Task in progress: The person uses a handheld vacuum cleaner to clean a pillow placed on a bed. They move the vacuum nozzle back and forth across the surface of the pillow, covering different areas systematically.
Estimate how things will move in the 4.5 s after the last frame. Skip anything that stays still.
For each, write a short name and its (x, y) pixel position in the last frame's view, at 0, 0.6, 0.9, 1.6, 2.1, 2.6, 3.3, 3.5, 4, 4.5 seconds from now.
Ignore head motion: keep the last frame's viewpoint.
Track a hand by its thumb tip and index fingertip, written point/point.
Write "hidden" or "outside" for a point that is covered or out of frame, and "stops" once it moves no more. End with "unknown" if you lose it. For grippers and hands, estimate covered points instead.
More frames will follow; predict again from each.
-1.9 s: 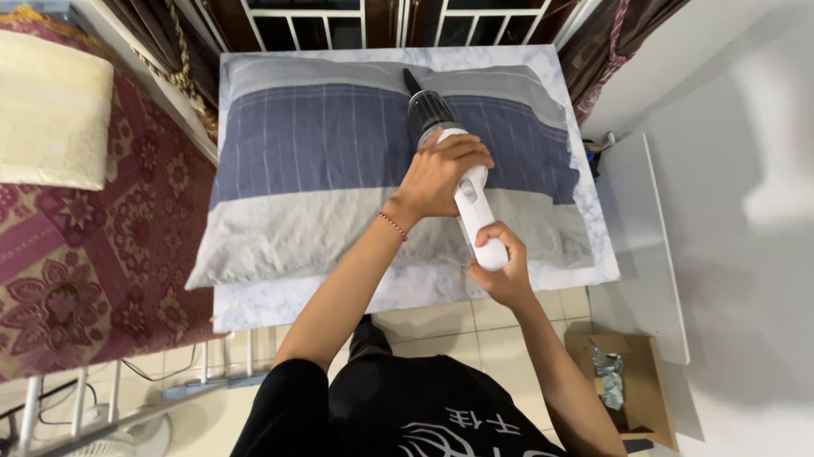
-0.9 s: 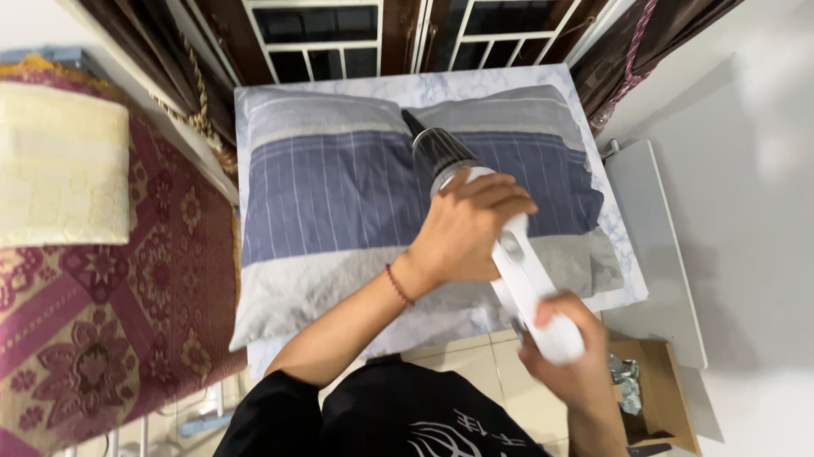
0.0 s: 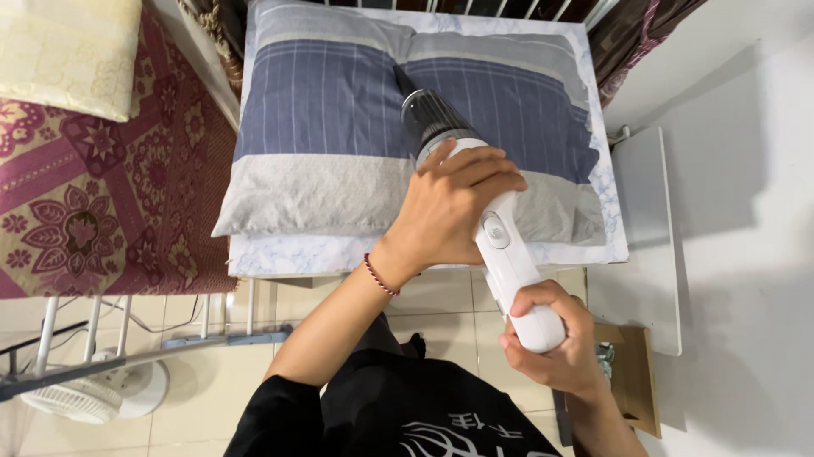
white handheld vacuum cleaner: (468, 188) (401, 85) (401, 81) (396, 95) (416, 138) (415, 155) (344, 63) (332, 53) (335, 87) (355, 146)
left hand: (501, 233)/(512, 188) (424, 119)/(428, 76) (429, 118)/(443, 63) (420, 139)/(437, 88) (442, 180)/(452, 143) (444, 204)/(455, 155) (359, 91)/(365, 37) (353, 82)/(360, 39) (351, 128)/(360, 74) (384, 191)/(392, 151)
right hand: (502, 331)/(516, 309) (403, 191)/(409, 165) (440, 236)/(452, 199) (422, 242)/(441, 206) (431, 245)/(439, 229) (454, 293)/(468, 269) (380, 212)/(389, 174) (359, 163)/(362, 130) (365, 222)/(369, 191) (386, 258)/(393, 240)

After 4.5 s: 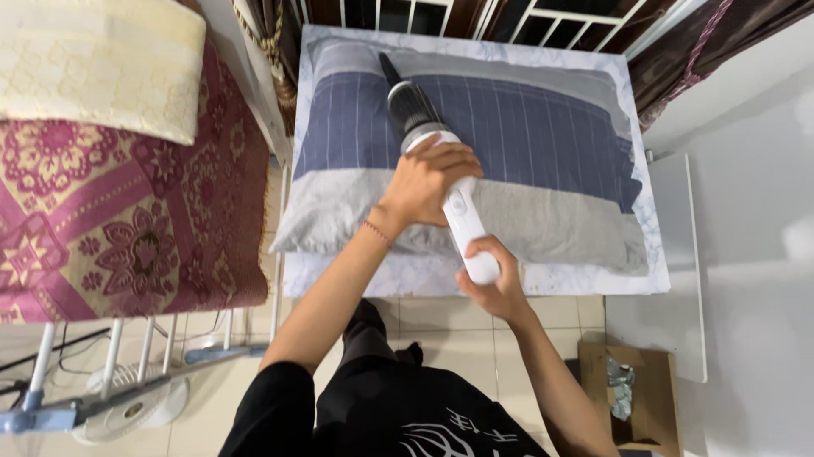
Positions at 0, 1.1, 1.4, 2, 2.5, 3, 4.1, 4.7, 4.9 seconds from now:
white handheld vacuum cleaner: (440, 165) (369, 88) (358, 79) (365, 154) (360, 190) (343, 198) (310, 114) (359, 106) (361, 115)
left hand: (467, 211)/(481, 172) (399, 127)/(406, 73) (383, 112)/(389, 64) (388, 196)/(401, 143) (393, 240)/(395, 199) (373, 238)/(376, 205) (339, 136)/(332, 110) (383, 137)/(377, 97) (388, 149)/(383, 104)
right hand: (462, 276)/(471, 258) (391, 216)/(402, 183) (383, 200)/(389, 169) (390, 292)/(400, 265) (378, 307)/(384, 290) (359, 314)/(362, 298) (344, 223)/(333, 198) (376, 208)/(370, 182) (380, 222)/(376, 198)

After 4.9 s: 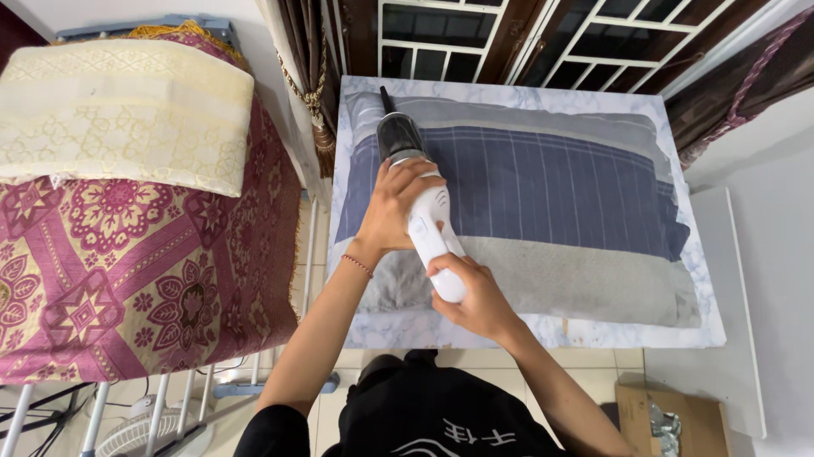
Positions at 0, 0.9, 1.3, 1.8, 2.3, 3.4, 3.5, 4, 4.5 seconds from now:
white handheld vacuum cleaner: (418, 194) (361, 372) (387, 326) (484, 453) (440, 294) (476, 407) (481, 427) (477, 328) (475, 257)
left hand: (445, 227)/(441, 185) (391, 435)/(385, 391) (416, 371)/(410, 334) outside (473, 337)/(473, 308) outside/(524, 432) outside/(530, 454) (511, 369)/(506, 345) (504, 302)/(510, 266)
right hand: (434, 299)/(432, 277) outside (406, 450)/(399, 431) outside (466, 407)/(464, 389) outside outside (509, 456)/(505, 447) (501, 365)/(499, 346)

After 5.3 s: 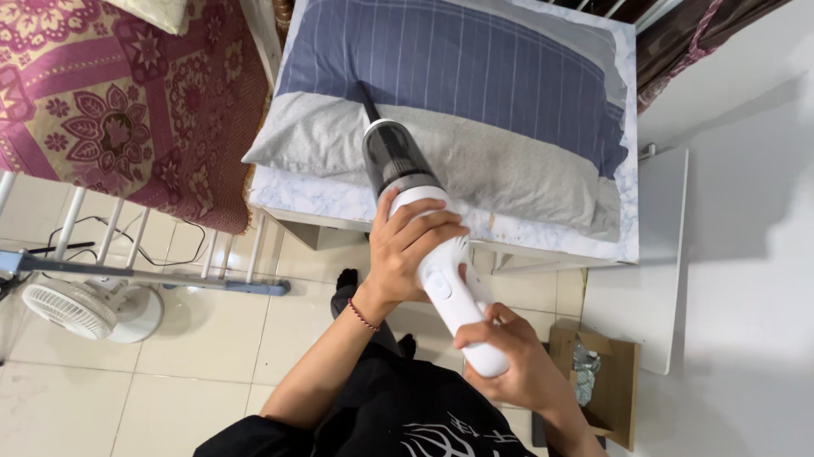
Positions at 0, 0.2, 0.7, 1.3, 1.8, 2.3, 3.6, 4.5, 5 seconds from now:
white handheld vacuum cleaner: (424, 223) (423, 189) (412, 72) (476, 181) (458, 205) (439, 89) (488, 225) (469, 108) (497, 187)
left hand: (467, 264)/(463, 231) (455, 225)/(452, 196) (434, 117)/(441, 80) (508, 232)/(525, 189) (498, 248)/(500, 217) (458, 132)/(464, 102) (535, 274)/(537, 244) (489, 156)/(501, 120) (523, 237)/(538, 209)
right hand: (469, 367)/(463, 343) (458, 334)/(447, 312) (420, 184)/(419, 161) (505, 312)/(514, 292) (492, 347)/(489, 329) (442, 208)/(440, 185) (522, 365)/(519, 350) (474, 223)/(476, 201) (507, 307)/(513, 290)

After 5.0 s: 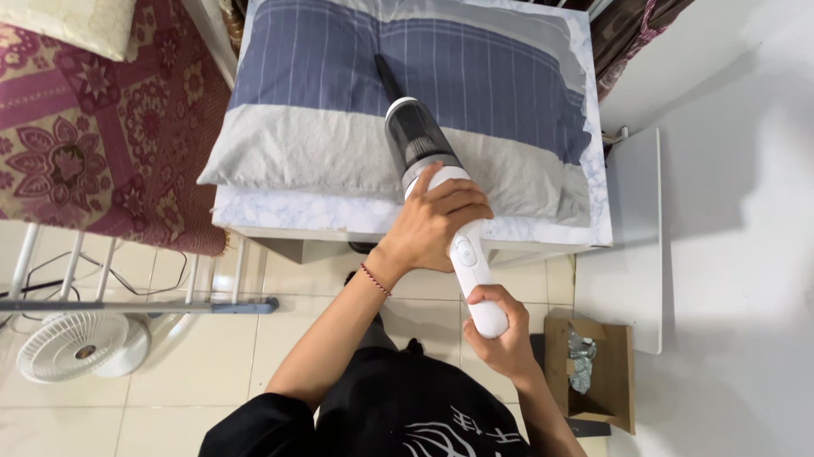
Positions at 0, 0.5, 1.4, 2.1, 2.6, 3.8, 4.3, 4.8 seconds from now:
white handheld vacuum cleaner: (445, 197) (445, 273) (392, 205) (413, 121) (433, 129) (389, 243) (430, 121) (460, 132)
left hand: (475, 248)/(486, 218) (477, 335)/(494, 301) (406, 271)/(418, 238) (432, 176)/(438, 138) (468, 176)/(467, 130) (411, 289)/(403, 259) (452, 157)/(446, 123) (487, 170)/(491, 127)
right hand: (468, 320)/(472, 303) (472, 407)/(476, 387) (389, 332)/(385, 311) (419, 240)/(413, 215) (431, 270)/(447, 225) (392, 389)/(388, 383) (432, 249)/(433, 230) (468, 256)/(479, 245)

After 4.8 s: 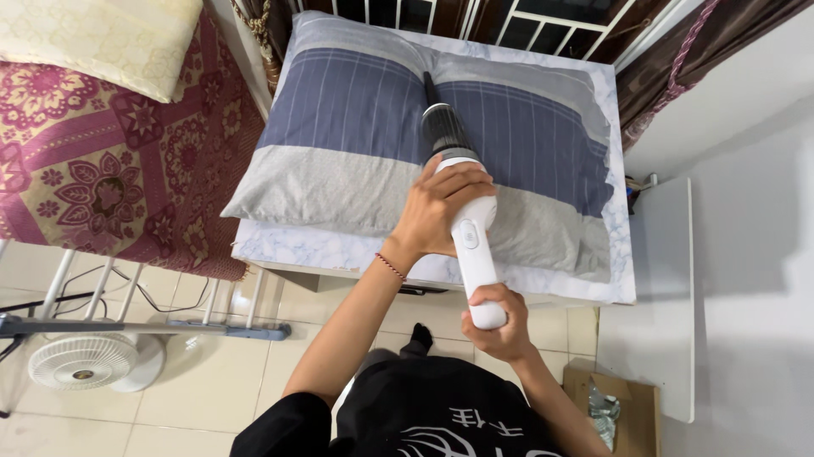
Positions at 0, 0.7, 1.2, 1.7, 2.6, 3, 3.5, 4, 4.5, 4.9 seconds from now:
white handheld vacuum cleaner: (462, 193) (419, 362) (419, 282) (463, 181) (458, 334) (433, 328) (480, 228) (504, 213) (509, 302) (466, 326)
left hand: (486, 233)/(491, 193) (447, 422)/(449, 379) (439, 328)/(430, 295) (485, 220)/(484, 189) (488, 396)/(497, 350) (452, 376)/(447, 346) (503, 269)/(502, 241) (530, 259)/(538, 218) (529, 365)/(548, 321) (489, 378)/(489, 351)
right hand: (466, 312)/(477, 303) outside (416, 425)/(416, 414) (459, 301)/(463, 288) outside outside (473, 351)/(476, 339) (505, 329)/(513, 316) (507, 441)/(524, 432) outside

